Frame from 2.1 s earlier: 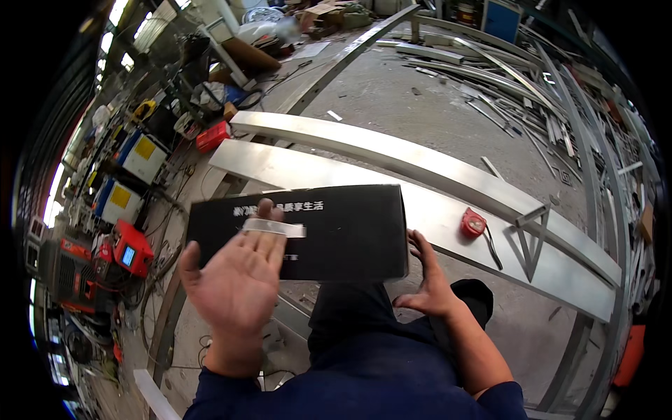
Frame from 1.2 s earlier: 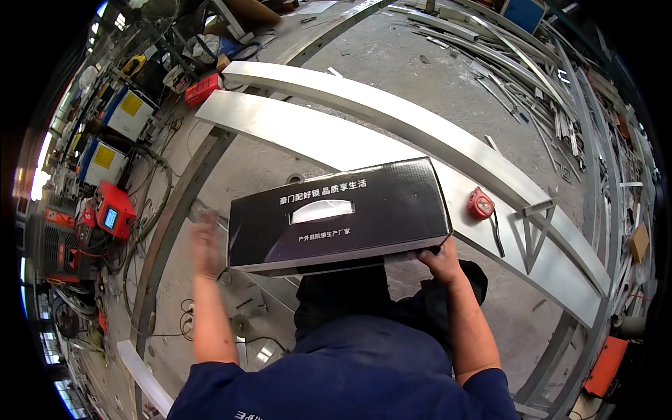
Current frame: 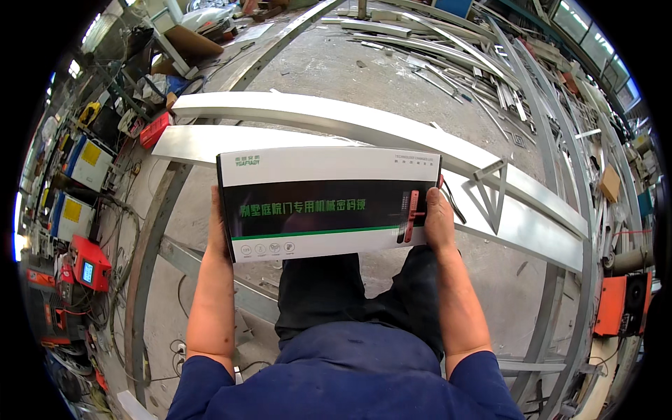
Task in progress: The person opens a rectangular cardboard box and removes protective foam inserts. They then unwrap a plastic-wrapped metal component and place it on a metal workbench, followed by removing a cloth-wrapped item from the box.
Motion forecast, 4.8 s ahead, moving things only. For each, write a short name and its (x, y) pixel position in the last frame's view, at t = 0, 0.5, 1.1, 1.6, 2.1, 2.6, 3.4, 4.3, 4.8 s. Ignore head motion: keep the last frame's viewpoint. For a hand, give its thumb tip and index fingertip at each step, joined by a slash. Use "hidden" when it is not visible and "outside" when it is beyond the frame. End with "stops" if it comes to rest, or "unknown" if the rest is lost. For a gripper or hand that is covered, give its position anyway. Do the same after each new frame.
black and white cardboard box: (330, 205) (317, 222) (343, 222) (369, 219) (373, 221) (369, 220) (359, 215) (339, 156) (328, 166)
left hand: (212, 186)/(246, 178) (199, 235)/(226, 222) (237, 197)/(254, 174) (266, 185)/(281, 163) (262, 183)/(277, 165) (259, 193)/(274, 172) (272, 176)/(295, 185) (272, 200)/(246, 148) (267, 204)/(252, 178)
right hand: (433, 188)/(419, 190) (402, 239)/(400, 221) (428, 243)/(429, 225) (474, 241)/(458, 227) (463, 236)/(456, 225) (454, 245)/(455, 227) (461, 219)/(435, 220) (414, 197)/(433, 154) (400, 193)/(419, 156)

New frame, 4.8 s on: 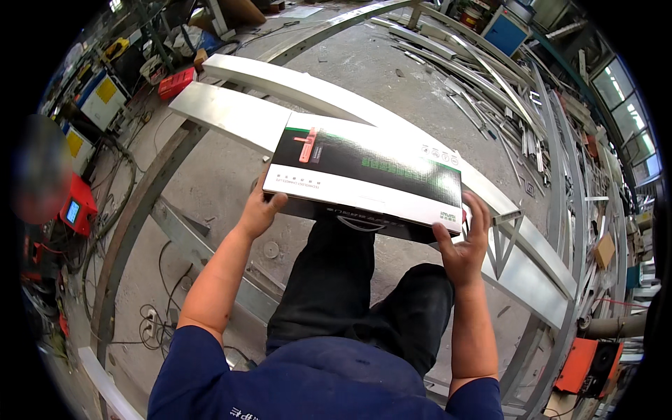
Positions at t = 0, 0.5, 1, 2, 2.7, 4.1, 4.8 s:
black and white cardboard box: (368, 176) (354, 169) (354, 171) (357, 174) (364, 169) (374, 175) (376, 175)
left hand: (289, 197)/(276, 163) (283, 181)/(286, 173) (283, 181)/(286, 171) (282, 181)/(285, 173) (278, 182)/(286, 178) (341, 219)/(364, 175) (372, 186)/(366, 185)
right hand: (434, 226)/(463, 195) (383, 207)/(387, 194) (387, 206)/(388, 192) (411, 150)/(404, 129) (372, 214)/(372, 186) (389, 240)/(389, 214) (373, 227)/(375, 212)

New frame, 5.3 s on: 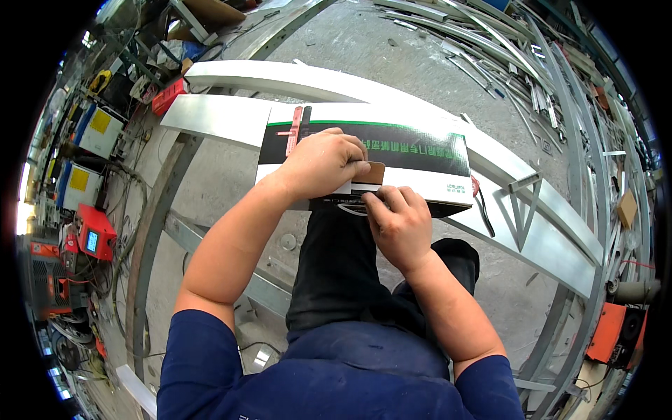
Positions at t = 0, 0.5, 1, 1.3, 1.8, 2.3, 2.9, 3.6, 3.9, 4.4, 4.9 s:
black and white cardboard box: (365, 157) (363, 161) (366, 179) (376, 180) (365, 176) (352, 191) (523, 194) (475, 383) (467, 380) (462, 391) (460, 386)
left hand: (363, 167)/(357, 165) (365, 164)/(358, 163) (364, 179)/(363, 169) (310, 209)/(311, 189) (292, 201)/(306, 199) (307, 195)/(322, 193) (492, 166)/(499, 171) (493, 399)/(513, 390) (482, 398)/(500, 398) (521, 338)/(538, 320) (516, 306)/(498, 306)
right hand: (375, 209)/(370, 197) (367, 211)/(373, 214) (376, 284)/(374, 273) (462, 232)/(470, 226) (441, 133)/(458, 118) (343, 131)/(375, 122) (556, 238)/(527, 208) (478, 388)/(478, 365) (468, 405)/(469, 383) outside/(462, 408) outside/(461, 408)

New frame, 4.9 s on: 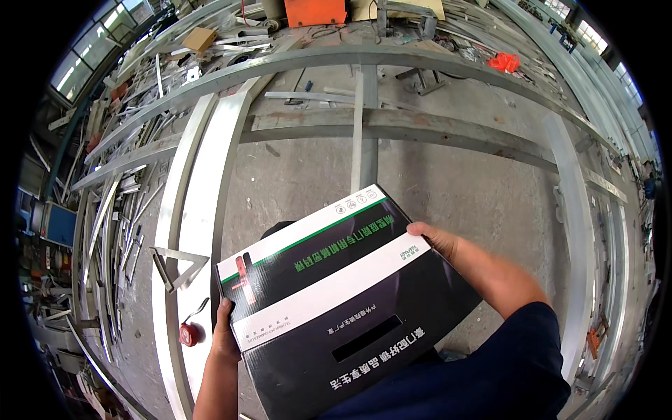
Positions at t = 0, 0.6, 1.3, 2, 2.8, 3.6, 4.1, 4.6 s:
black and white cardboard box: (341, 294) (406, 232) (439, 112) (441, 111) (451, 93) (438, 104) (440, 106) (444, 110)
left hand: (225, 298)/(247, 290) (341, 188)/(332, 181) (379, 103)/(380, 110) (376, 112)/(377, 126) (306, 194)/(311, 199) (307, 221)/(306, 216) (297, 230)/(297, 226) (306, 225)/(307, 221)
right hand: (410, 224)/(392, 240) (500, 237)/(478, 237) (509, 146)/(491, 149) (512, 157)/(490, 163) (519, 84)/(526, 85) (468, 93)/(483, 93) (473, 94)/(483, 99) (504, 127)/(512, 134)

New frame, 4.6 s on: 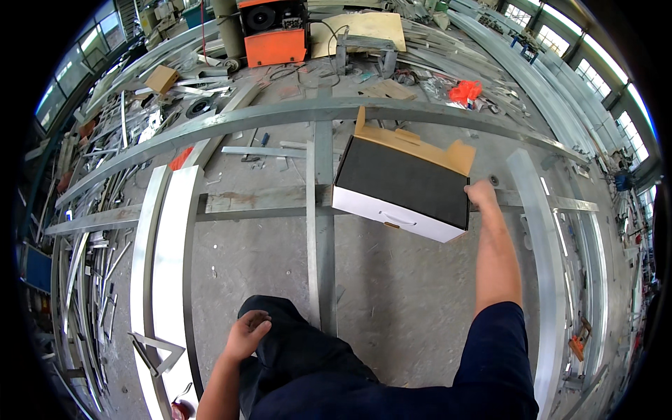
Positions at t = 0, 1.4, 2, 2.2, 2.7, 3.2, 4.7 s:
black and white cardboard box: (403, 192) (403, 192) (403, 192) (403, 192) (403, 192) (403, 192) (420, 306)
black foam insert: (403, 181) (360, 118) (236, 297) (230, 299) (223, 309) (239, 294) (256, 282)
thin metal bar: (312, 233) (312, 233) (312, 233) (306, 221) (333, 255) (373, 317) (327, 303)
left hand: (267, 324)/(267, 317) (249, 330)/(251, 318) (225, 321)/(230, 311) (220, 322)/(226, 313) (209, 333)/(215, 322) (216, 314)/(226, 306) (223, 290)/(235, 284)
right hand: (464, 187)/(473, 192) (427, 197)/(432, 159) (322, 298)/(331, 281) (310, 291)/(322, 282) (375, 319)/(382, 308) (380, 360)/(388, 357) (413, 358)/(416, 352)

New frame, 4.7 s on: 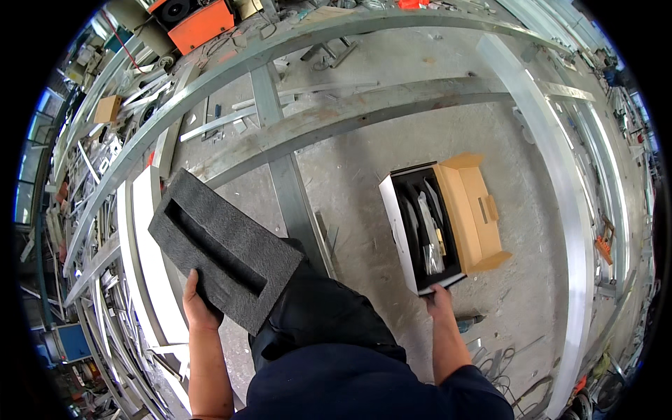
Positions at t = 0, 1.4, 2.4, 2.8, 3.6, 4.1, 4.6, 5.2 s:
black and white cardboard box: (425, 226) (408, 236) stops
black foam insert: (223, 250) (457, 234) (463, 241) stops
plastic-wrapped metal lock body: (430, 236) (430, 236) (380, 200) (362, 235) (225, 379) (226, 371) (225, 382) (235, 365)
left hand: (193, 270)/(208, 259) (236, 291)/(241, 283) (235, 330)/(237, 329) (235, 324)/(233, 316) (264, 333)/(268, 319) (272, 326)/(276, 314) stops
right hand: (433, 287)/(436, 278) (464, 266)/(470, 268) (409, 244)/(419, 239) (426, 221)/(424, 216) (253, 296)/(255, 293) (247, 266)/(254, 262) (245, 284)/(257, 274) (227, 257)/(240, 249)

